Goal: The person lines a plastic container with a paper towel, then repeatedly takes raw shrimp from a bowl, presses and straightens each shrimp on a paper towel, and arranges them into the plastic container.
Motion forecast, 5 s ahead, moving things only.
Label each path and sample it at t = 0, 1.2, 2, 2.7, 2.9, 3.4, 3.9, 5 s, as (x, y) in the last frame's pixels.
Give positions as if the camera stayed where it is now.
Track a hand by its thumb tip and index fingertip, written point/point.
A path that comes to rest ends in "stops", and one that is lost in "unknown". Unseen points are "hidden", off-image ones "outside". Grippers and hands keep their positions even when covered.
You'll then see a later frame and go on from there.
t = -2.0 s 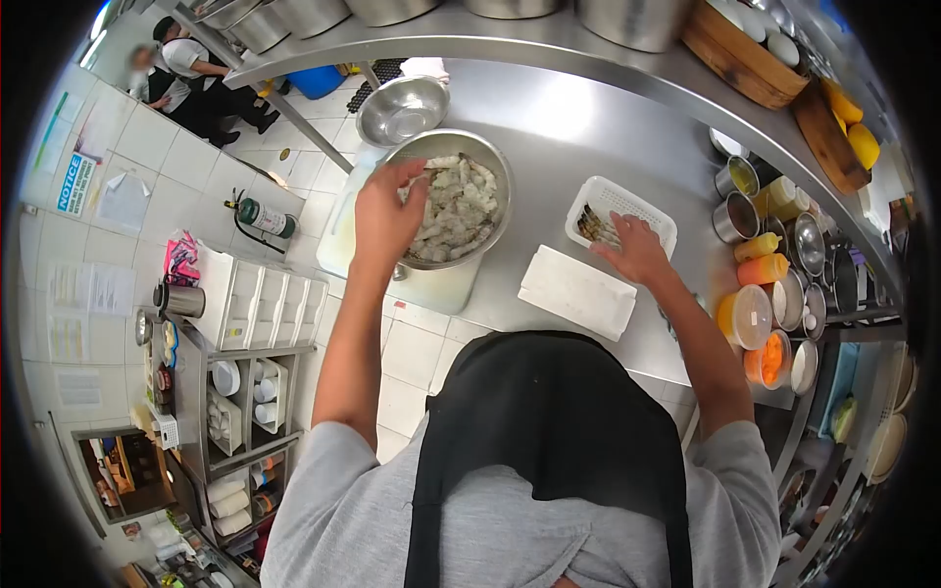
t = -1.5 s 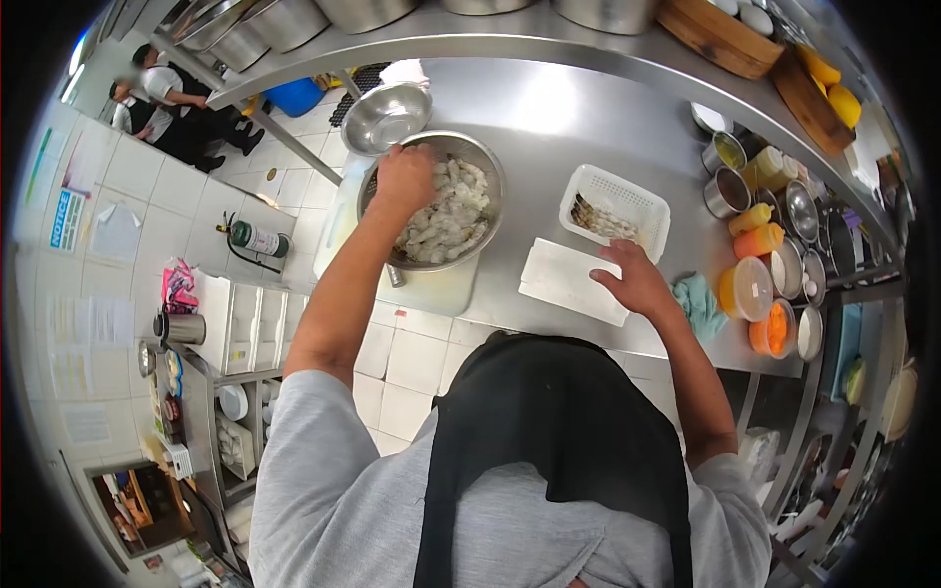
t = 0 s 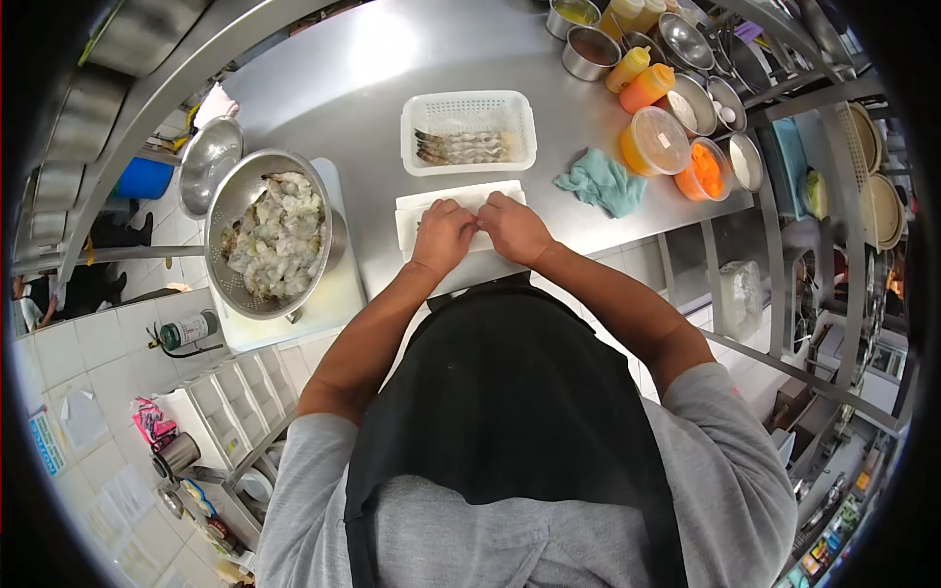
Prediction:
raw peeled shrimp: (473, 222) (458, 225) (470, 221) (445, 228) (445, 227) (434, 231) (462, 227) (447, 231)
left hand: (472, 228)/(471, 225) (451, 233)/(448, 232) (470, 230)/(467, 225) (441, 234)/(440, 230) (440, 235)/(438, 229) (429, 237)/(428, 235) (454, 240)/(452, 226) (430, 238)/(430, 229)
right hand: (486, 227)/(484, 223) (470, 233)/(468, 232) (482, 226)/(480, 223) (453, 232)/(456, 230) (456, 232)/(457, 230) (439, 238)/(442, 235) (479, 232)/(473, 219) (465, 229)/(470, 226)

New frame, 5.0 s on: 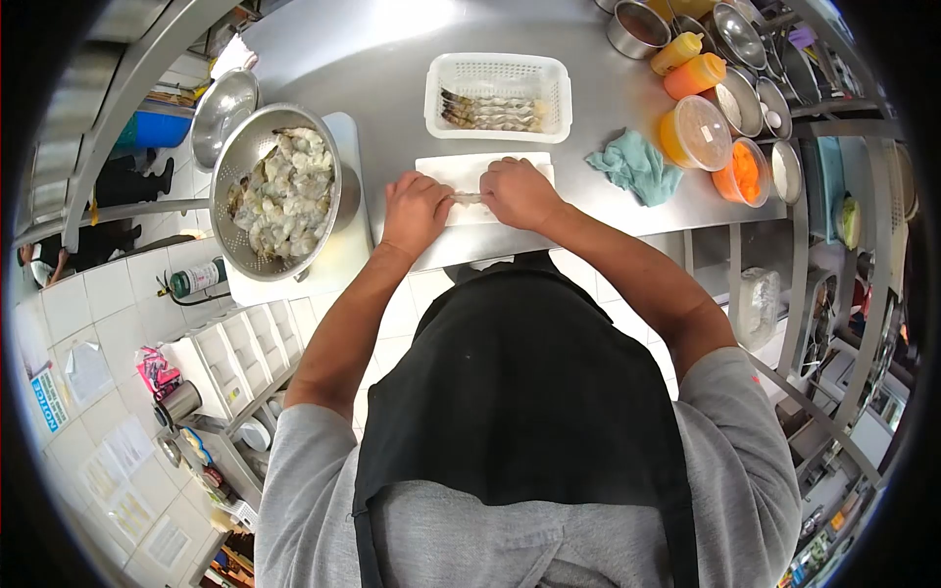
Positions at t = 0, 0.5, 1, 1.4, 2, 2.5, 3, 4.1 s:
raw peeled shrimp: (468, 198) (464, 199) (476, 200) (498, 110) (507, 92) (492, 94) stops
left hand: (449, 204)/(450, 195) (446, 206)/(446, 196) (441, 206)/(444, 199) (461, 116)/(463, 110) (477, 97)/(482, 94) (439, 72)/(454, 52) (202, 151)/(206, 134) (275, 164)/(279, 151)
right hand: (487, 198)/(492, 196) (485, 198)/(491, 195) (513, 205)/(507, 193) (538, 123)/(533, 112) (525, 99)/(525, 98) (536, 74)/(514, 68) (524, 106)/(511, 91) (460, 169)/(452, 142)

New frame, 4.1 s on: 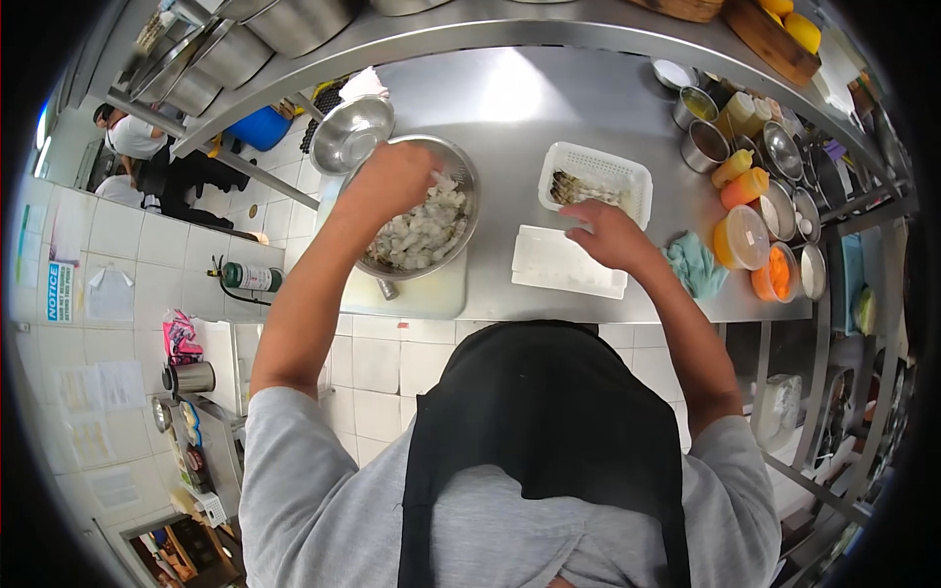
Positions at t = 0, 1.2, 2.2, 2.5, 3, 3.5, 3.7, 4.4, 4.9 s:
raw peeled shrimp: (432, 178) (577, 263) (586, 264) (584, 265) (590, 263) (591, 264) (589, 262) (562, 262) (552, 265)
left hand: (426, 181)/(431, 172) (569, 269)/(571, 258) (579, 268)/(581, 262) (578, 271)/(580, 268) (581, 268)/(583, 263) (586, 270)/(584, 269) (582, 269)/(581, 262) (555, 269)/(555, 267) (547, 268)/(548, 268)
right hand: (570, 233)/(565, 212) (587, 272)/(583, 259) (595, 270)/(593, 267) (593, 274)/(592, 272) (600, 270)/(598, 265) (605, 276)/(599, 272) (605, 274)/(600, 267) (570, 270)/(569, 271) (556, 272)/(560, 268)

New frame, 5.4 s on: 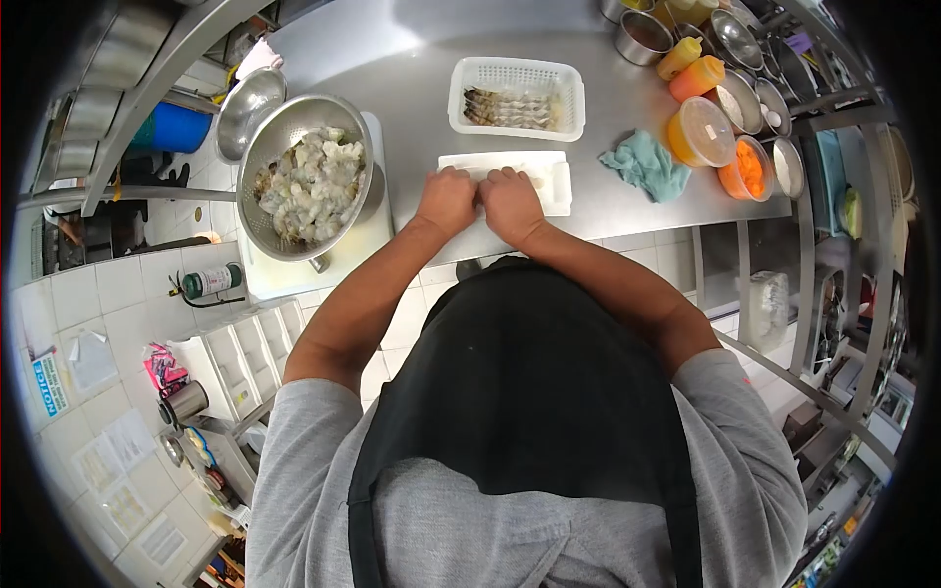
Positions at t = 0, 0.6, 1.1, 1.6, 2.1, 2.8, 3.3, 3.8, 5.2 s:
white perforated plastic basket: (516, 98) (516, 98) (516, 98) (516, 98) (516, 98) (516, 98) (516, 98) (519, 97) (489, 109)
raw peeled shrimp: (479, 191) (508, 199) (508, 195) (504, 196) (490, 195) (515, 110) (522, 98) (508, 121) (508, 121)
left hand: (469, 200)/(468, 199) (509, 198)/(512, 191) (518, 196)/(515, 185) (503, 197)/(502, 186) (470, 202)/(471, 198) (480, 106)/(481, 100) (489, 86)/(490, 88) (487, 62)/(493, 47) (264, 158)/(262, 150)
right hand: (488, 201)/(486, 196) (521, 197)/(522, 190) (533, 192)/(532, 186) (536, 191)/(538, 186) (511, 194)/(512, 191) (553, 117)/(550, 109) (549, 94)/(546, 91) (528, 95)/(519, 88) (539, 95)/(533, 57)

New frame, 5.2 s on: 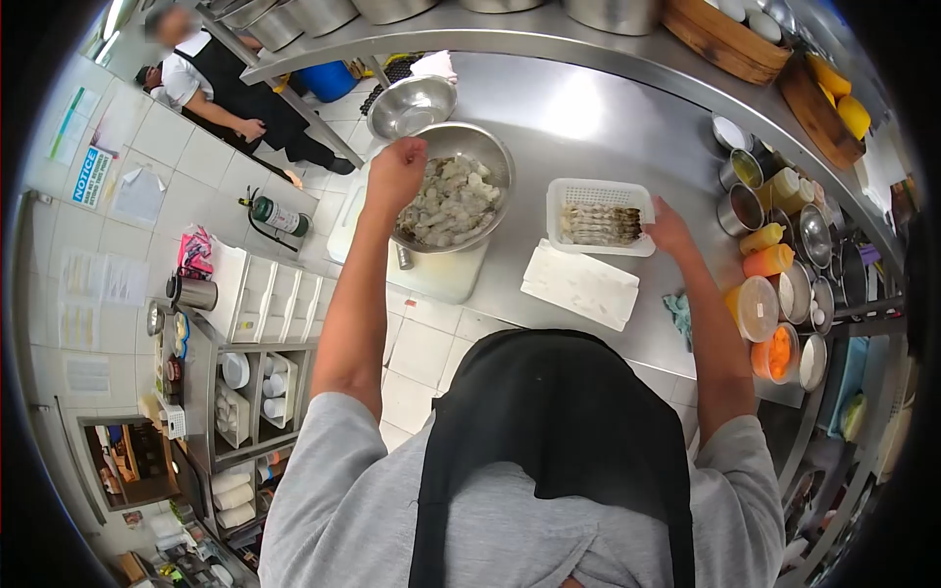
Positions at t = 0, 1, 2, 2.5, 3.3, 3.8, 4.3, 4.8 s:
raw peeled shrimp: hidden (468, 194) (449, 193) (551, 207) (575, 285) (592, 292) (598, 294) (583, 289)
left hand: (425, 153)/(424, 146) (468, 224)/(477, 221) (460, 193)/(460, 189) (532, 179)/(533, 172) (562, 291)/(568, 278) (588, 296)/(591, 291) (594, 295)/(595, 293) (577, 291)/(578, 289)
right hand: (643, 225)/(652, 193) (632, 263)/(640, 236) (603, 288)/(607, 267) (549, 244)/(562, 208) (585, 299)/(590, 286) (601, 298)/(600, 294) (607, 306)/(601, 301) (589, 296)/(590, 295)

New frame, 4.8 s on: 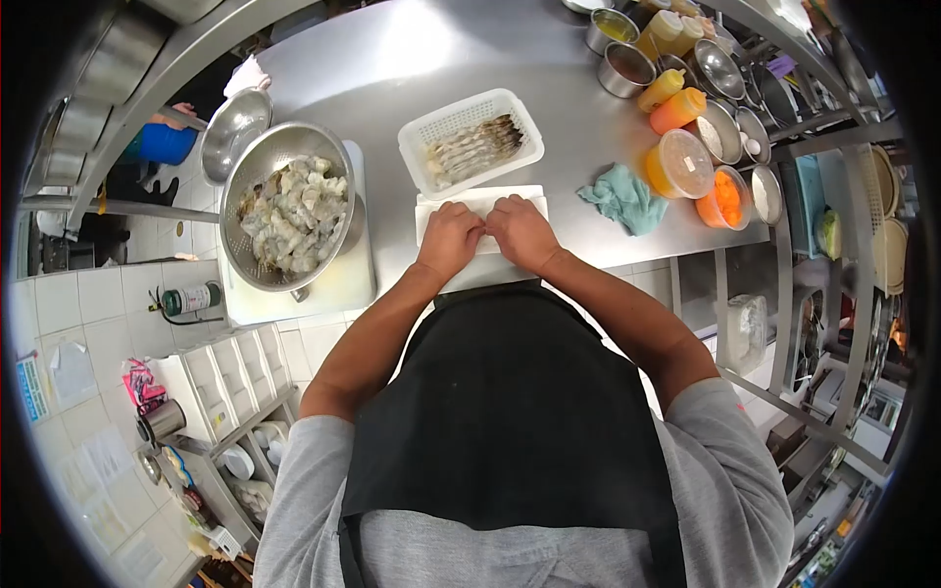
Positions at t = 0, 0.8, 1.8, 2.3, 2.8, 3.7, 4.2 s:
raw peeled shrimp: (484, 226) (469, 229) (458, 232) (487, 227) (496, 228) (474, 230) (470, 137)
left hand: (479, 231)/(480, 229) (462, 234)/(463, 231) (451, 235)/(451, 235) (476, 242)/(471, 219) (506, 236)/(504, 225) (447, 241)/(446, 237) (443, 170)/(443, 166)
right hand: (494, 231)/(494, 229) (475, 234)/(478, 230) (465, 236)/(465, 233) (517, 233)/(511, 219) (516, 228)/(516, 223) (501, 230)/(500, 223) (515, 142)/(506, 139)

